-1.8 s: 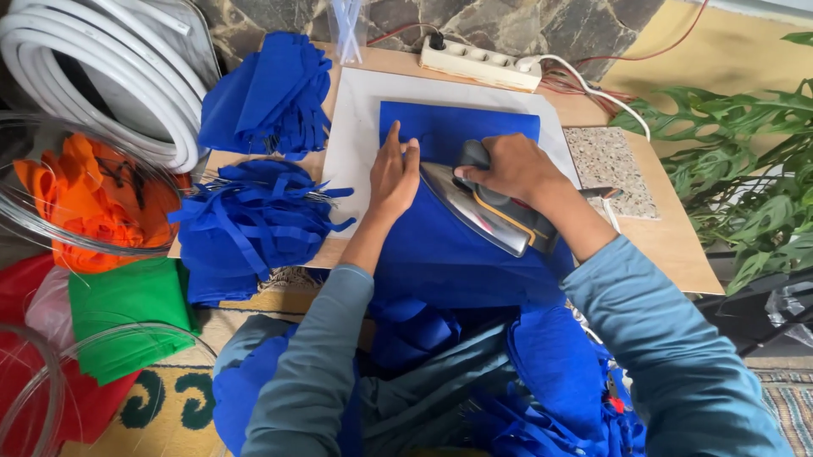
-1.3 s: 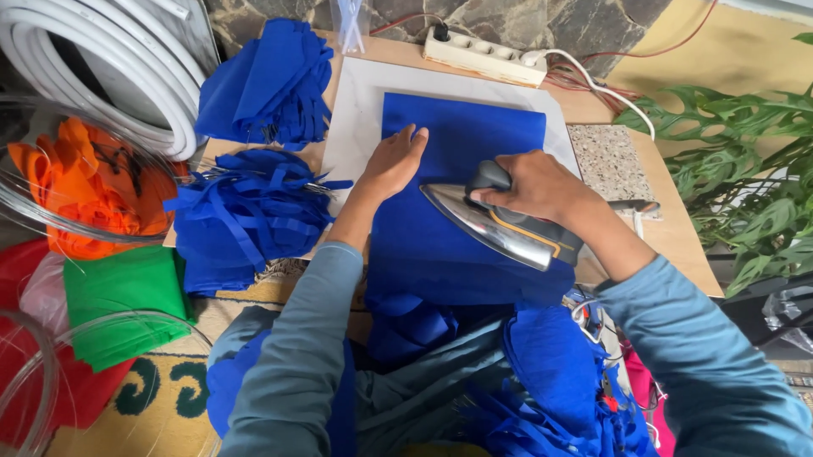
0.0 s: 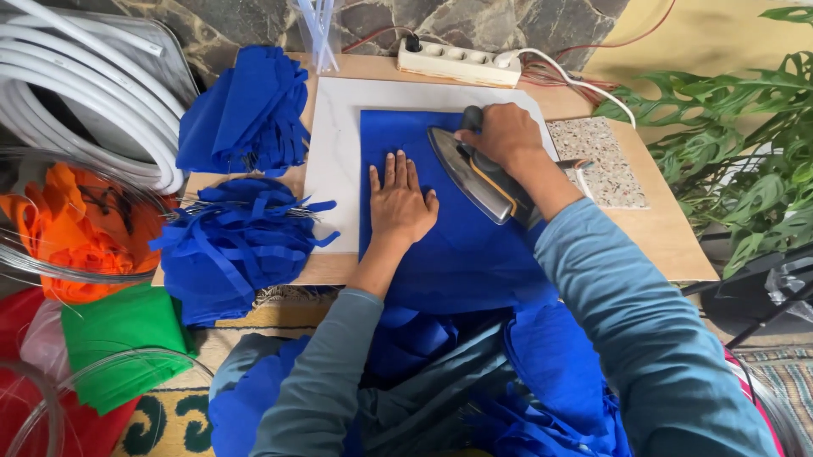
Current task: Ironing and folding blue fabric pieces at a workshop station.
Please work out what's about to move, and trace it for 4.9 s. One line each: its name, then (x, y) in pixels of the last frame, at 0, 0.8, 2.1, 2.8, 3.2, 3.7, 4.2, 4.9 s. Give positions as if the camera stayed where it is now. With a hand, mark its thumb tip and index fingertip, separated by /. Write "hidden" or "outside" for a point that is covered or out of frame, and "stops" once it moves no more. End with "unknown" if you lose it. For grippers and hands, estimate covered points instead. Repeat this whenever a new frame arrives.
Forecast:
grey electric iron: (484, 175) (638, 181) (610, 179) stops
blue scalloped fabric petal: (445, 184) (445, 184) (513, 178) (668, 319) (607, 403) (606, 389) (577, 364) (559, 368)
left hand: (430, 192)/(408, 164) (429, 181)/(404, 152) (476, 135)/(468, 130) (611, 285)/(616, 251) (570, 363)/(567, 339) (569, 368)/(576, 362) (544, 345)/(548, 331) (458, 441)/(457, 408)
right hand: (458, 138)/(489, 128) (622, 145)/(655, 150) (529, 180)/(552, 129) (746, 316)/(750, 330) (635, 365)/(636, 365) (627, 369)/(638, 345) (602, 343)/(618, 324) (610, 377)/(640, 355)

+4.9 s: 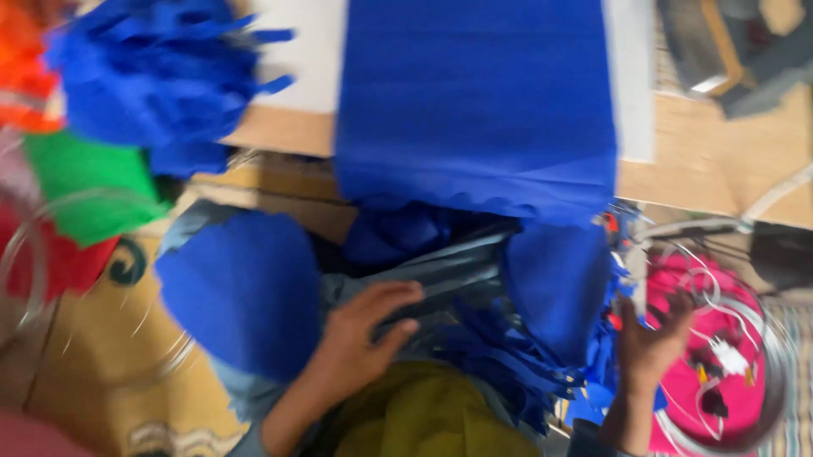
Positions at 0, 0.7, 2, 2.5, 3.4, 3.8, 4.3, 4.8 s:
grey electric iron: (730, 51) (730, 51) (730, 51) (730, 51) (754, 7) outside (518, 42) (500, 13)
blue scalloped fabric petal: (241, 292) (245, 295) (372, 315) (509, 51) (485, 61) stops
left hand: (411, 328)/(419, 297) (228, 269)/(177, 221) (292, 248)/(290, 235) outside (449, 62)/(448, 19) (434, 46)/(435, 17) (413, 47)/(421, 44) (420, 43)/(426, 44)
right hand: (625, 301)/(674, 288) (629, 289)/(657, 270) (656, 287)/(708, 266) (753, 300)/outside outside outside outside outside

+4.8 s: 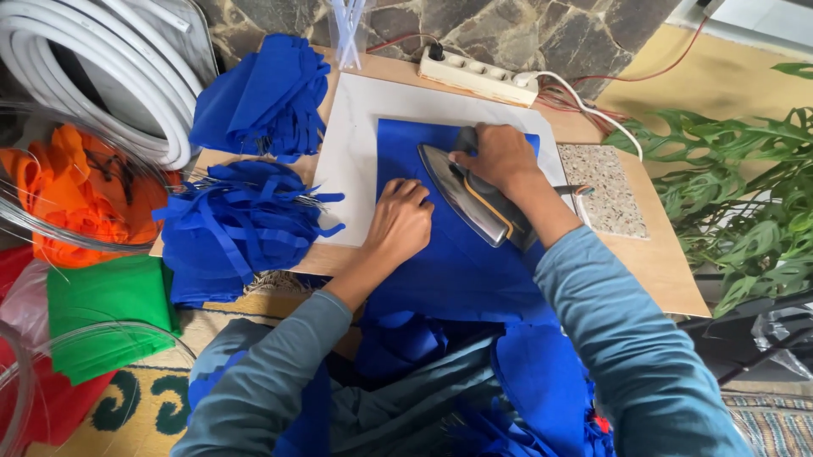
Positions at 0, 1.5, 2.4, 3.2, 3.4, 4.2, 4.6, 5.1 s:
grey electric iron: (478, 190) (486, 238) (500, 223) (523, 226) (524, 221) (569, 224) (548, 226) (524, 238)
left hand: (429, 208)/(431, 208) (391, 205)/(398, 188) (431, 228)/(424, 201) (456, 208)/(448, 187) (467, 214)/(452, 184) (467, 212)/(451, 182) (451, 190)/(429, 164) (437, 200)/(429, 173)
right hand: (456, 158)/(481, 142) (460, 211)/(484, 195) (476, 194)/(503, 178) (506, 193)/(534, 180) (508, 186)/(535, 173) (549, 191)/(577, 183) (528, 191)/(555, 182) (504, 209)/(532, 195)

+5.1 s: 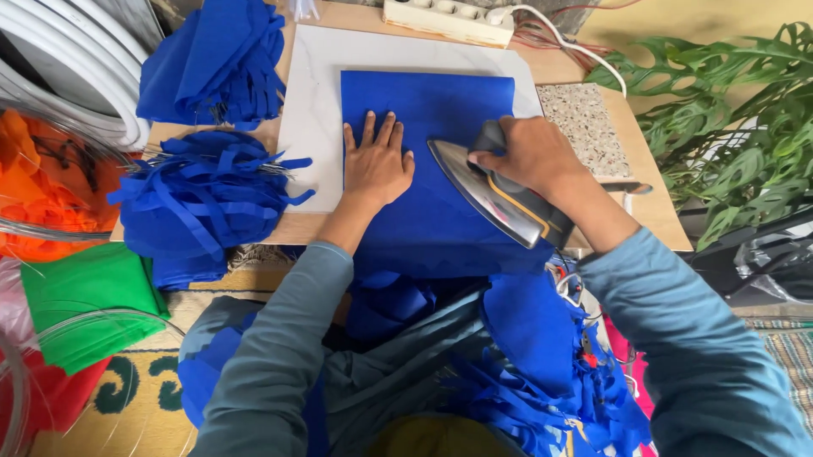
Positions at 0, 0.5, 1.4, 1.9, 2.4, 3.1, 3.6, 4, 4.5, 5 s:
grey electric iron: (500, 188) (531, 227) (447, 164) (446, 167) (490, 212) (453, 161) (462, 156) (486, 144) (514, 146) (584, 162)
left hand: (407, 155)/(398, 127) (408, 157)/(401, 130) (354, 120)/(347, 98) (357, 117)/(346, 100) (357, 115)/(346, 100) (384, 157)/(377, 122) (403, 165)/(385, 139) (406, 166)/(384, 136) (409, 166)/(386, 135) (402, 167)/(380, 138)
right hand: (476, 158)/(505, 141) (521, 220)/(538, 197) (425, 138)/(453, 120) (418, 145)/(442, 123) (464, 195)/(485, 177) (431, 138)/(459, 120) (442, 129)/(471, 113) (471, 112)/(501, 104) (497, 111)/(533, 102) (567, 126)/(589, 127)

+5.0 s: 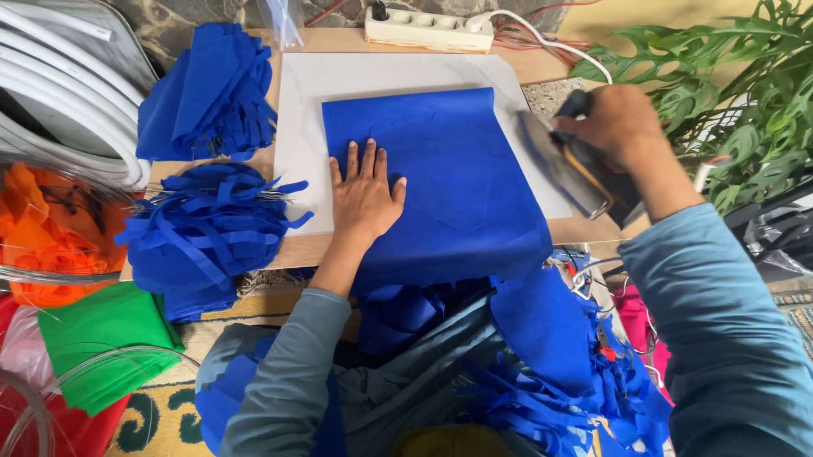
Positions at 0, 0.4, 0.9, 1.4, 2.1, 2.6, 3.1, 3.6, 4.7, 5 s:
grey electric iron: (582, 159) (608, 132) (588, 126) (662, 109) (662, 109) (662, 109) (662, 109) (662, 109) (534, 131) (457, 182)
blue scalloped fabric petal: (426, 184) (426, 184) (431, 177) (447, 159) (513, 130) (574, 185) (563, 104) (442, 176) (425, 173) (425, 173)
left hand: (401, 181)/(378, 154) (396, 184)/(370, 152) (397, 157)/(372, 128) (401, 138)/(392, 112) (492, 84)/(494, 79) (541, 157)/(537, 138) (481, 99)/(488, 78) (363, 132)/(386, 106) (409, 219)/(403, 200) (409, 225)/(405, 215)
right hand: (561, 125)/(584, 123) (592, 100)/(618, 97) (564, 104)/(596, 87) (535, 115)/(545, 77) (535, 190)/(519, 173) (625, 214)/(606, 214) (612, 138)/(607, 149) (468, 226)/(458, 175) (516, 102)/(540, 79) (436, 163)/(452, 143)

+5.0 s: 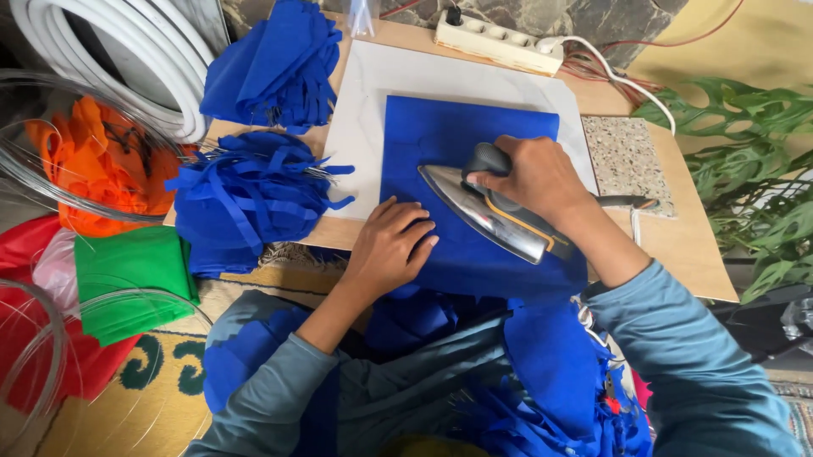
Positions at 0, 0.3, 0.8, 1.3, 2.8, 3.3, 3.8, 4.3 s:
grey electric iron: (498, 207) (481, 175) (511, 189) (542, 194) (536, 249) (526, 197) (555, 205) (652, 237)
left hand: (437, 237)/(434, 226) (434, 241)/(430, 224) (445, 200)/(429, 168) (450, 211)/(440, 176) (433, 182)/(436, 159) (464, 190)/(451, 155) (466, 194)/(454, 163) (467, 196)/(451, 164)
right hand: (478, 179)/(498, 161) (466, 143)/(495, 120) (496, 158)/(527, 137) (526, 163)/(558, 144) (528, 250)/(539, 218) (508, 171)/(541, 157) (539, 174)/(576, 165) (634, 194)/(663, 199)

